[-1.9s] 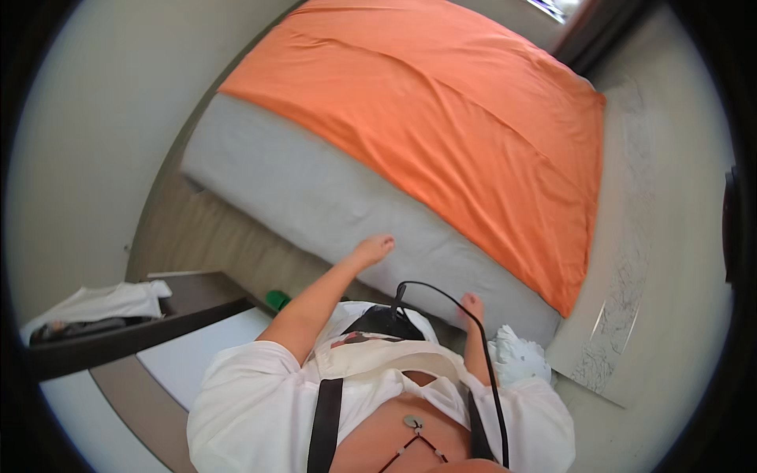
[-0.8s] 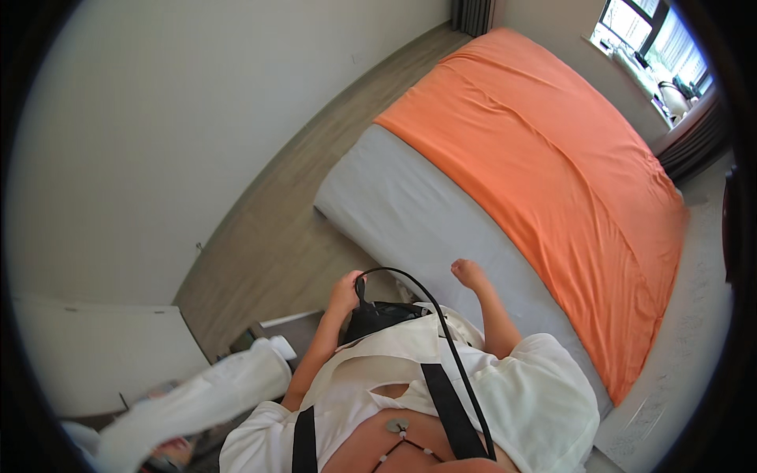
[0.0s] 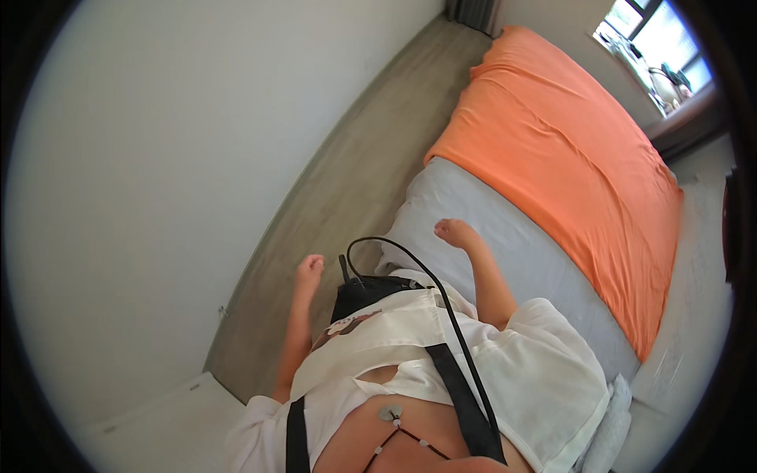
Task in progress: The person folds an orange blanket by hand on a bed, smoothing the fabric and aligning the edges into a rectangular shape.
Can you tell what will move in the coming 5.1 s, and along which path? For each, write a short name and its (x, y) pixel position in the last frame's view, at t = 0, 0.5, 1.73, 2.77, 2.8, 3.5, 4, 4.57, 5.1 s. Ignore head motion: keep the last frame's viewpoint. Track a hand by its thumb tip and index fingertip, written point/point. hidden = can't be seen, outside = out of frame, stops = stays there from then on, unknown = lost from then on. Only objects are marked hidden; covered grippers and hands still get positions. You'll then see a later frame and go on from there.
left hand: (322, 261)/(323, 259) (302, 159)/(305, 159) (435, 14)/(436, 18) (503, 1)/(505, 4) (505, 2)/(506, 6) (523, 17)/(523, 20) (524, 17)/(523, 19) (505, 18)/(504, 21) (505, 34)/(503, 36)
right hand: (440, 232)/(441, 229) (415, 155)/(419, 158) (474, 59)/(476, 64) (508, 18)/(508, 23) (508, 20)/(508, 25) (523, 46)/(523, 51) (517, 46)/(516, 51) (479, 28)/(478, 33) (464, 50)/(465, 56)

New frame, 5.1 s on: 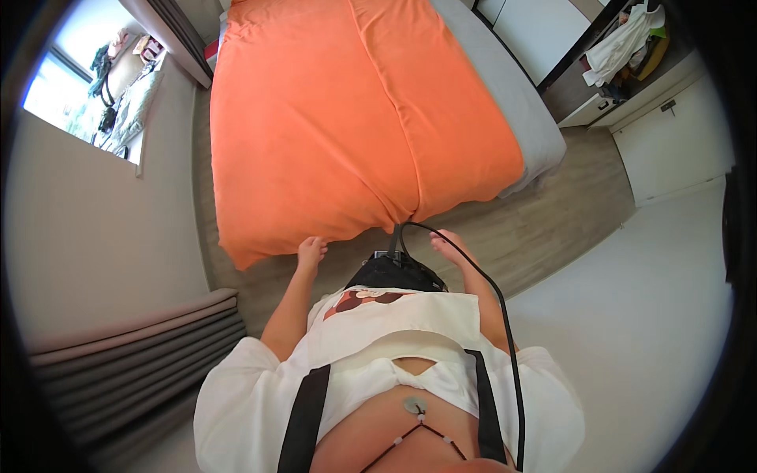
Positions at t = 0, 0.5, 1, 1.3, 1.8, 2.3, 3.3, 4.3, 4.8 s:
orange blanket: (349, 112) (349, 112) (357, 123) (372, 122) (378, 100) (416, 92) (480, 99) (318, 133) (318, 133)
left hand: (320, 238)/(323, 239) (402, 211)/(404, 214) (417, 199)/(406, 199) (435, 184)/(428, 185) (517, 149)/(508, 150) (557, 173)/(554, 171) (606, 182)/(603, 181) (563, 95)/(560, 97) (511, 49)/(510, 51)
right hand: (434, 241)/(433, 235) (460, 206)/(457, 203) (484, 193)/(480, 192) (487, 156)/(481, 151) (501, 125)/(494, 125) (551, 86)/(548, 83) (582, 103)/(580, 101) (545, 62)/(542, 63) (525, 28)/(524, 29)

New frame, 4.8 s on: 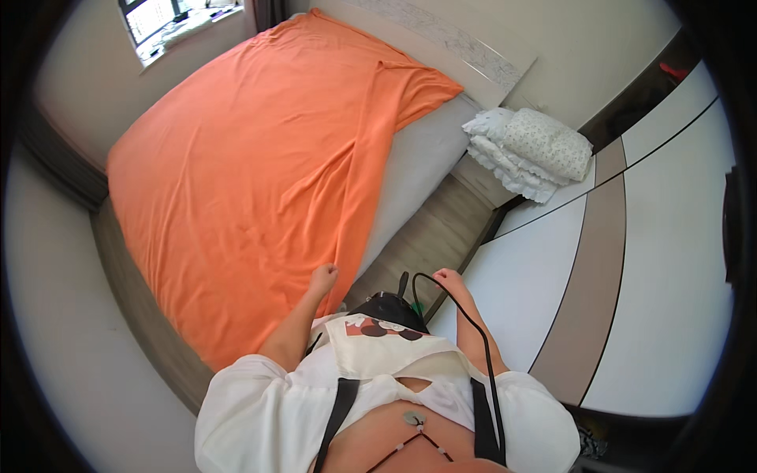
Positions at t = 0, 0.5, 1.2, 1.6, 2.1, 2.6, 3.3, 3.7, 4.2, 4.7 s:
orange blanket: (266, 166) (266, 166) (266, 166) (266, 166) (330, 107) (332, 106) (365, 96) (396, 112) (380, 126) (320, 155)
left hand: (336, 271)/(337, 271) (394, 221)/(391, 223) (394, 169)/(388, 171) (398, 137)/(392, 141) (379, 137)/(369, 137) (399, 132)/(393, 131) (470, 154)/(466, 152) (489, 173)/(487, 174) (480, 187)/(476, 189) (439, 256)/(434, 255)
right hand: (436, 274)/(436, 275) (483, 204)/(481, 204) (489, 145)/(488, 146) (472, 122)/(471, 123) (416, 97)/(413, 97) (419, 104)/(412, 101) (489, 119)/(483, 120) (517, 138)/(515, 138) (508, 129)/(506, 128) (470, 126)/(467, 123)

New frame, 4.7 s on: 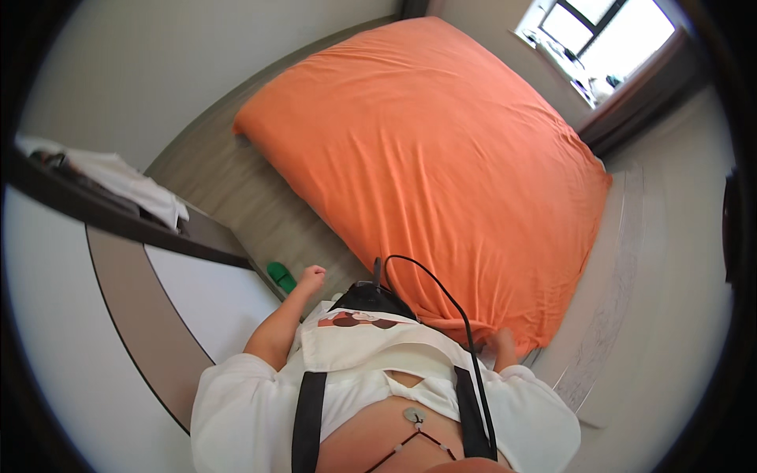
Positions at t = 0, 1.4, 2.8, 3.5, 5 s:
orange blanket: (432, 160) (442, 165) (387, 119) (340, 84) (313, 114)
left hand: (323, 275)/(325, 272) (436, 251)/(441, 265) (334, 59)/(334, 61) (223, 92)/(223, 92) (221, 124)/(223, 124)
right hand: (491, 340)/(496, 339) (453, 299)/(457, 297) (381, 172)/(382, 173) (310, 159)/(311, 158) (249, 180)/(253, 179)

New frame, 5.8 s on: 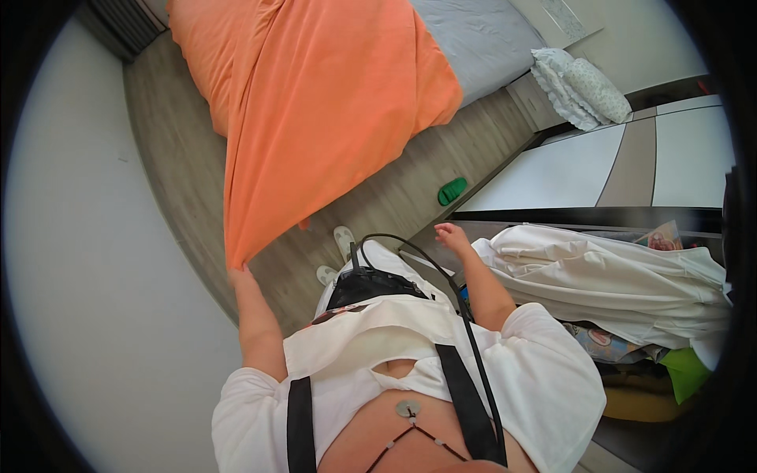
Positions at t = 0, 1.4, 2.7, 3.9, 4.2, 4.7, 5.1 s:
orange blanket: (325, 95) (338, 45) (324, 75) (330, 83) (330, 79) (301, 63) (301, 63)
left hand: (231, 267)/(232, 263) (377, 124)/(379, 124) (430, 132)/(427, 137) (474, 147)/(478, 147) (494, 137)/(495, 138) (473, 152)/(474, 156) (425, 197)/(427, 196)
right hand: (438, 230)/(435, 228) (490, 99)/(486, 98) (418, 40)/(416, 45) (436, 28)/(435, 27) (449, 23)/(448, 21) (444, 46)/(445, 48) (427, 53)/(427, 55)

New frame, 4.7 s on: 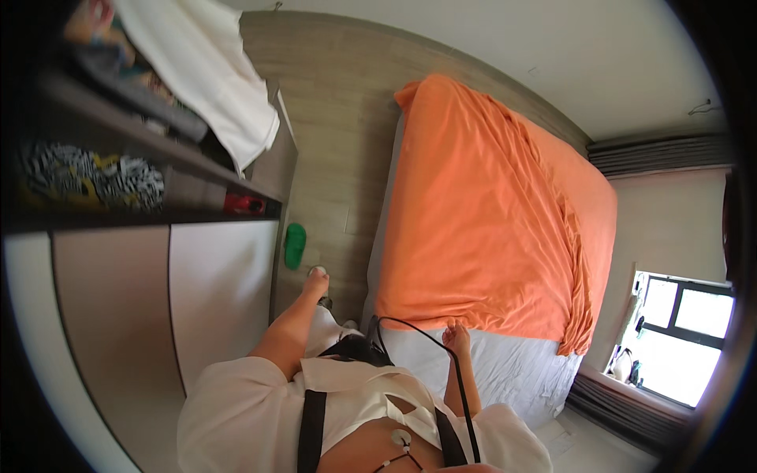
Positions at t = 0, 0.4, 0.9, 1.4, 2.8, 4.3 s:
left hand: (328, 275)/(322, 276) (343, 166)/(340, 172) (378, 63)/(376, 67) (431, 17)/(429, 20) (554, 121)/(551, 123) (545, 166)/(542, 168)
right hand: (460, 321)/(457, 322) (461, 298)/(459, 298) (486, 119)/(481, 121) (433, 149)/(431, 150) (498, 104)/(496, 109) (525, 135)/(530, 139)

